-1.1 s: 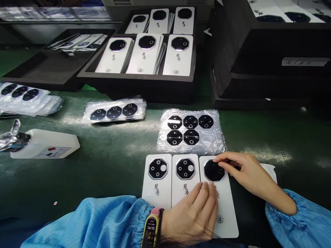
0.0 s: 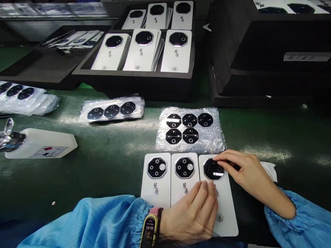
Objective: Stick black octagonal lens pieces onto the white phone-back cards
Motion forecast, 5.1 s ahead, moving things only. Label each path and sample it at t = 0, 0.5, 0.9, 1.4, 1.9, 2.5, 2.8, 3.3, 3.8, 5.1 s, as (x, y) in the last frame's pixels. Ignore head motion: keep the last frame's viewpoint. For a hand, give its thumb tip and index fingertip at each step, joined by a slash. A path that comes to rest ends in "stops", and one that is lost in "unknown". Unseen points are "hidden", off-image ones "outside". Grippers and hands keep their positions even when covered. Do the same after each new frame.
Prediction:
white phone-back card: (220, 194) (220, 194) (219, 194) (219, 194) (219, 194) (220, 196) (228, 200) (232, 230) (224, 229) (223, 223)
black octagonal lens piece: (214, 169) (213, 169) (213, 169) (213, 169) (213, 169) (217, 171) (228, 174) (228, 202) (223, 206) (221, 201)
left hand: (210, 209)/(217, 190) (210, 207)/(216, 189) (212, 208)/(217, 189) (211, 208)/(216, 189) (210, 208)/(216, 190) (211, 205)/(217, 196) (215, 184)/(222, 173) (225, 223)/(228, 221) (216, 222)/(205, 221) (211, 210)/(223, 220)
right hand: (220, 158)/(211, 162) (220, 157)/(212, 163) (221, 160)/(210, 163) (224, 161)/(211, 165) (230, 163)/(214, 169) (228, 158)/(228, 162) (239, 161)/(242, 160) (234, 179)/(237, 175) (230, 186)/(235, 183) (230, 197)/(232, 209)

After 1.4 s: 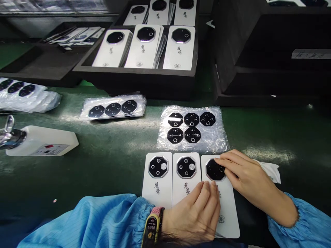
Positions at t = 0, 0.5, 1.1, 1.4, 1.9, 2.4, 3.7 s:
white phone-back card: (221, 195) (222, 195) (223, 197) (231, 201) (236, 233) (228, 232) (226, 226)
black octagonal lens piece: (216, 169) (216, 169) (220, 172) (232, 176) (232, 204) (226, 208) (224, 203)
left hand: (213, 209)/(218, 190) (213, 209)/(218, 191) (214, 206)/(220, 196) (219, 186)/(226, 174) (231, 227)/(232, 224) (220, 225)/(208, 223) (216, 213)/(227, 223)
right hand: (228, 161)/(214, 165) (234, 163)/(217, 170) (232, 158)/(232, 162) (244, 162)/(247, 161) (239, 181)/(241, 176) (235, 188)/(240, 184) (235, 199)/(237, 212)

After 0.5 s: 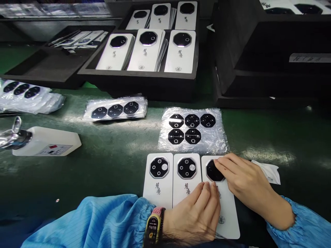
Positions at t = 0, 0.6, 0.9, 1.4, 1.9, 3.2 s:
white phone-back card: (222, 196) (221, 197) (226, 197) (231, 224) (227, 227) (226, 223)
black octagonal lens piece: (216, 170) (220, 173) (232, 176) (232, 204) (226, 208) (224, 203)
left hand: (213, 210)/(218, 191) (214, 206)/(220, 197) (219, 186)/(226, 174) (230, 226)/(232, 223) (220, 224)/(208, 223) (215, 212)/(227, 222)
right hand: (233, 164)/(217, 170) (231, 159)/(231, 163) (243, 162)/(246, 162) (238, 181)/(240, 177) (234, 188)/(239, 185) (235, 199)/(236, 212)

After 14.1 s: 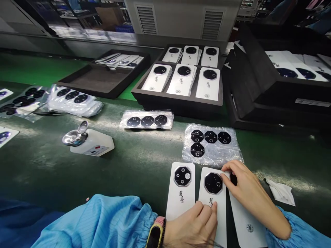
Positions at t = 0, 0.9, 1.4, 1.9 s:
white phone-back card: (213, 206) (214, 207) (217, 208) (223, 222)
black octagonal lens piece: (213, 183) (214, 183) (218, 184) (230, 210)
left hand: (214, 224)/(217, 210) (215, 223)/(218, 209) (221, 226)/(228, 210) (223, 205)/(218, 216)
right hand: (223, 169)/(222, 174) (222, 168)/(217, 173) (225, 166)/(225, 174) (243, 197)/(237, 200)

